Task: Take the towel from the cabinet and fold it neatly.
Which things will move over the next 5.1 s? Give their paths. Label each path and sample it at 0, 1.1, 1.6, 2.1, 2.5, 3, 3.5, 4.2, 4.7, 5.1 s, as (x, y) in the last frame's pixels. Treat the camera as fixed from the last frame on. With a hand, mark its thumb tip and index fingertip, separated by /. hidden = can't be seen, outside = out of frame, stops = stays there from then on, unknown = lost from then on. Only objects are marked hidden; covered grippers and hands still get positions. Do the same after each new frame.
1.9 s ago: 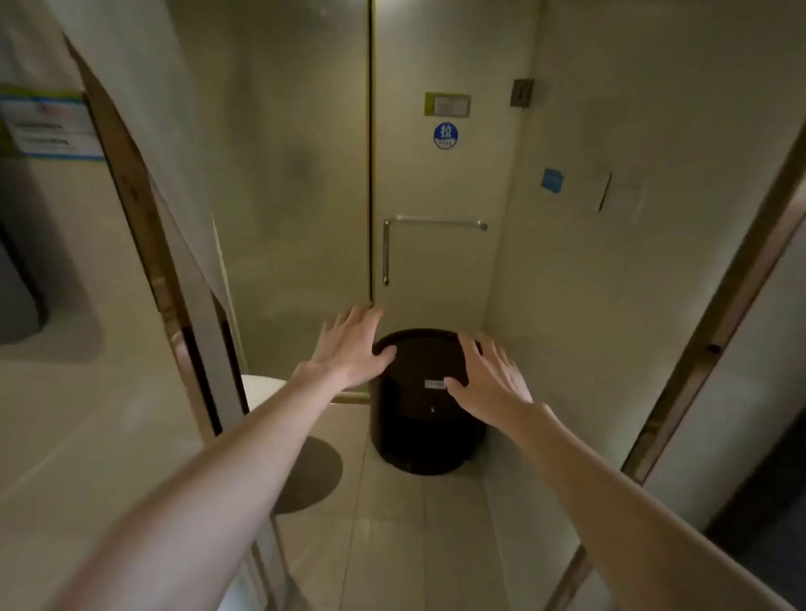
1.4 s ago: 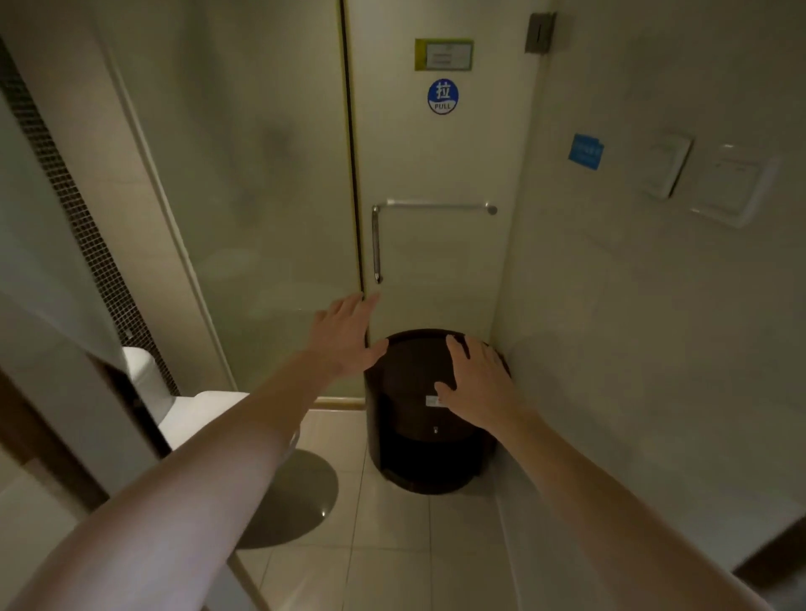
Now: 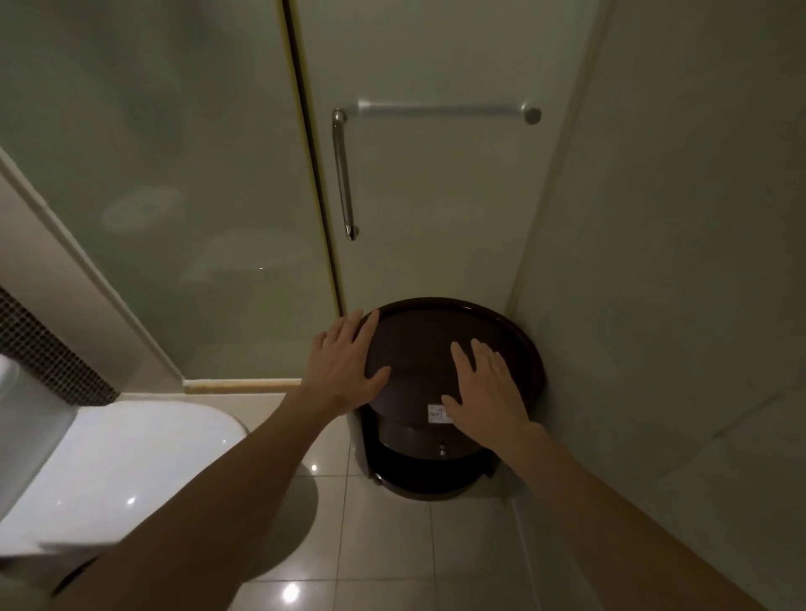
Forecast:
curved dark wooden drawer: (435, 445) (435, 445) (433, 447) (433, 455) (437, 497) (440, 525) (442, 537) stops
white folded towel: hidden hidden hidden hidden (436, 533) (436, 533) (438, 500) (438, 490) (451, 506) (450, 488)
left hand: (388, 366)/(372, 306) (416, 448)/(407, 415) (408, 455)/(399, 426) (407, 463)/(398, 427) (411, 470)/(405, 435) (424, 484)/(423, 455) (423, 463)/(411, 446) (431, 469)/(425, 466) (442, 453)/(440, 450) (449, 440)/(450, 445)
right hand: (440, 389)/(457, 334) (441, 461)/(447, 434) (434, 459)/(437, 451) (440, 459)/(439, 460) (439, 495)/(441, 501) (436, 556)/(442, 538) (451, 462)/(457, 440) (450, 469)/(457, 445) (451, 466)/(447, 460) (453, 460)/(453, 444)

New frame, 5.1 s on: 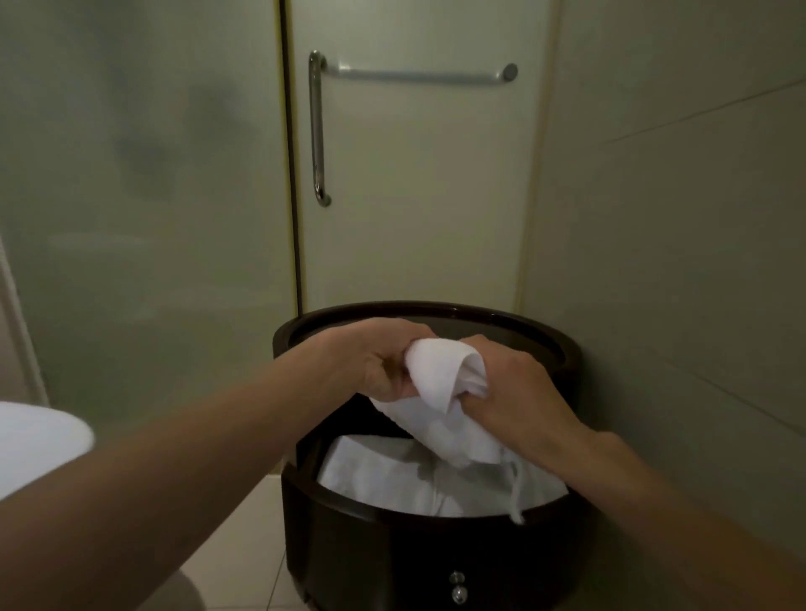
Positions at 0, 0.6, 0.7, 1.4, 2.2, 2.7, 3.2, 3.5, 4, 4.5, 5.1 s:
white folded towel: (451, 401) (468, 308) (459, 304) (429, 350) stops
white hand towel: (375, 474) (375, 474) (375, 474) (375, 474) (375, 474) (375, 474) (392, 468) (392, 463) (396, 463) (393, 482) (398, 482)
white hand towel: (491, 491) (491, 491) (491, 491) (491, 491) (491, 491) (491, 491) (476, 470) (480, 466) (478, 463) (469, 472) (471, 482)
left hand: (445, 347)/(447, 365) (429, 317)/(431, 263) (417, 293)/(421, 262) (389, 376)/(410, 329) (421, 370)/(419, 332) (385, 414)/(395, 395) (400, 517)/(420, 481) (397, 511)/(424, 484) (396, 508)/(428, 475) (400, 508)/(420, 475) (384, 499)/(424, 466)
right hand: (455, 383)/(453, 350) (477, 273)/(468, 263) (471, 273)/(458, 260) (467, 338)/(448, 330) (427, 369)/(420, 336) (419, 402)/(412, 386) (487, 517)/(463, 488) (476, 506)/(457, 469) (471, 510)/(446, 466) (462, 515)/(427, 476) (468, 517)/(434, 476)

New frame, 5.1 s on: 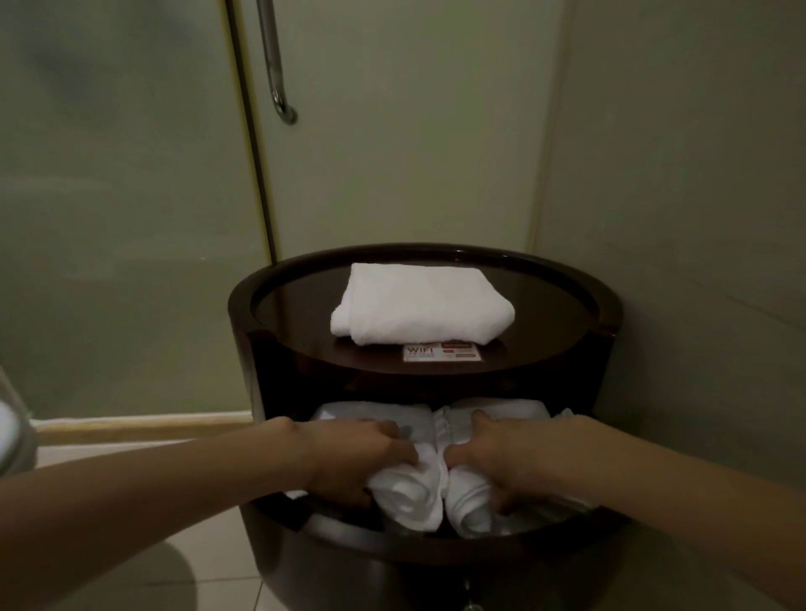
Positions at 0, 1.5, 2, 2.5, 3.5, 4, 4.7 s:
white hand towel: (394, 469) (355, 386) (360, 198) (397, 199) (363, 268) (370, 262) (353, 279)
white hand towel: (485, 469) (543, 423) (593, 260) (524, 236) (470, 266) (473, 259) (495, 286)
left hand: (376, 499)/(426, 452) (347, 337)/(356, 338) (350, 143)/(359, 133) (365, 179)/(390, 139) (401, 256)/(399, 234) (402, 278)/(399, 235) (420, 426)/(422, 329)
right hand: (484, 520)/(439, 464) (521, 384)/(493, 357) (599, 161)/(573, 159) (498, 192)/(487, 165) (441, 261)/(444, 238) (440, 278)/(446, 241) (442, 408)/(451, 330)

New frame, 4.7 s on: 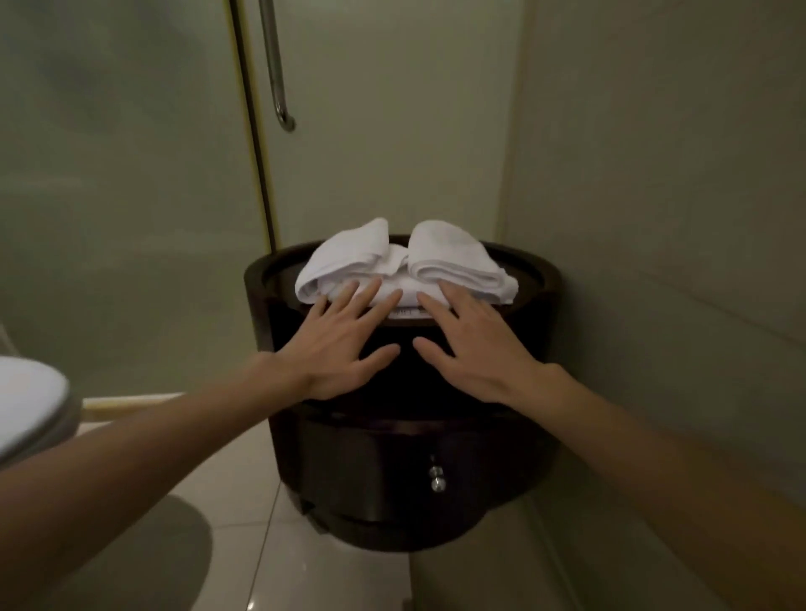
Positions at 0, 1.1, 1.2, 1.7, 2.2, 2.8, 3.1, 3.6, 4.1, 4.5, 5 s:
curved dark wooden drawer: (426, 464) (416, 418) (414, 407) (412, 390) (411, 382) stops
white folded towel: (405, 289) (405, 289) (405, 289) (405, 289) (405, 289) (405, 289) (405, 289) (405, 289) (398, 283) (399, 269) (403, 175)
white hand towel: (349, 256) (349, 256) (349, 256) (349, 256) (349, 256) (349, 256) (349, 256) (362, 243) (354, 241) (354, 235) (381, 136)
white hand towel: (456, 258) (456, 258) (456, 258) (456, 258) (456, 258) (456, 258) (456, 258) (447, 245) (450, 243) (448, 236) (454, 126)
left hand: (398, 347)/(400, 286) (394, 356)/(386, 310) (396, 351)/(385, 309) (388, 363)/(379, 323) (383, 362)/(379, 321) (382, 362)/(380, 320) (382, 327)/(380, 288) (377, 310)/(379, 238) (369, 299)/(384, 237) (374, 276)/(380, 234) (374, 166)/(390, 137)
right hand: (414, 338)/(421, 288) (417, 357)/(431, 318) (412, 355)/(431, 315) (413, 367)/(431, 325) (414, 366)/(433, 324) (412, 367)/(432, 329) (414, 323)/(424, 307) (423, 309)/(431, 243) (435, 284)/(423, 252) (426, 275)/(422, 242) (442, 168)/(433, 142)

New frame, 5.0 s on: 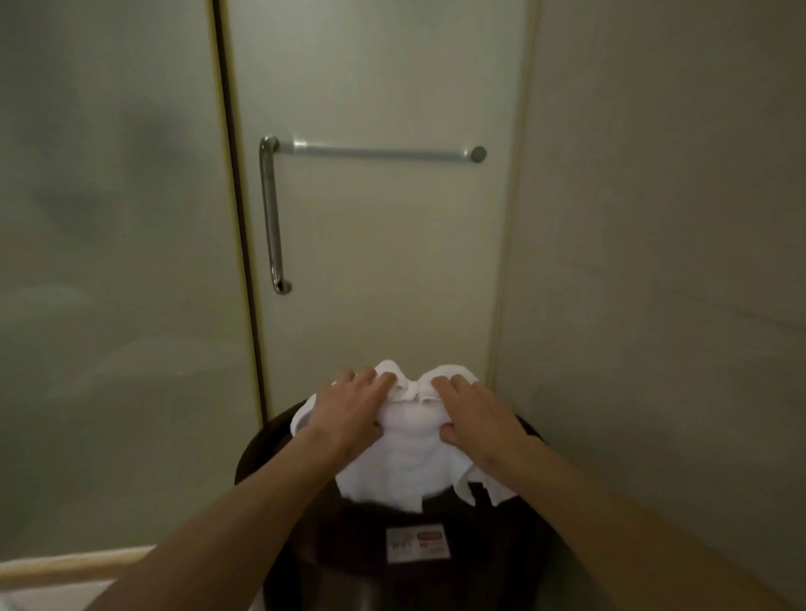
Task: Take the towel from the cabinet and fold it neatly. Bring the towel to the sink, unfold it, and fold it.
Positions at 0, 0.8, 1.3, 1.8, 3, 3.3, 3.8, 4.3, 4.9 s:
white folded towel: (405, 451) outside hidden hidden hidden hidden hidden hidden hidden
white hand towel: (382, 378) outside hidden hidden hidden hidden hidden hidden hidden
white hand towel: (453, 380) outside hidden hidden hidden hidden hidden hidden hidden
left hand: (375, 415)/(390, 376) outside unknown
right hand: (442, 419)/(432, 384) outside unknown

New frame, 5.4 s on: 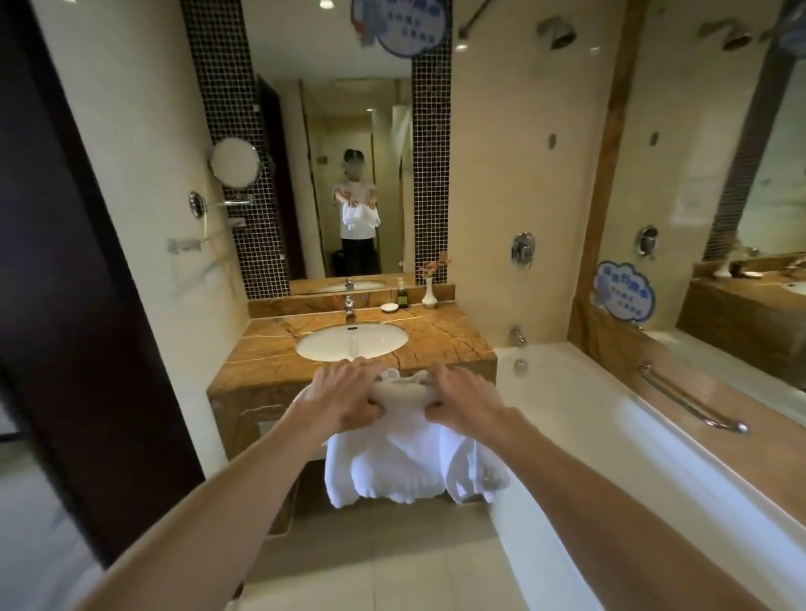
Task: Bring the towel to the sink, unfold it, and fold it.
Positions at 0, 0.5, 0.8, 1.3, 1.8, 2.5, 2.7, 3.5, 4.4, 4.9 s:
white folded towel: (394, 447) (376, 405) (391, 382) (396, 358) (387, 332) (390, 318) (393, 309) (393, 295) (418, 284) (425, 284)
white hand towel: (336, 466) (325, 420) (347, 398) (360, 372) (357, 344) (365, 326) (369, 316) (372, 299) (399, 287) (407, 287)
white hand towel: (476, 469) (449, 414) (454, 390) (447, 361) (429, 335) (426, 321) (427, 314) (422, 298) (442, 287) (449, 289)
left hand: (379, 401)/(391, 363) (360, 364)/(367, 334) (375, 349)/(380, 325) (381, 329)/(383, 311) (374, 310)/(377, 295) (381, 298)/(383, 290) (385, 291)/(387, 283) (387, 279)/(390, 272) (413, 270)/(415, 264) (421, 273)/(422, 266)
right hand: (425, 407)/(428, 374) (405, 365)/(406, 337) (415, 351)/(416, 329) (414, 332)/(414, 317) (402, 312)/(403, 300) (403, 303)/(403, 293) (406, 296)/(408, 288) (405, 284)/(408, 277) (427, 274)/(430, 264) (434, 278)/(437, 271)

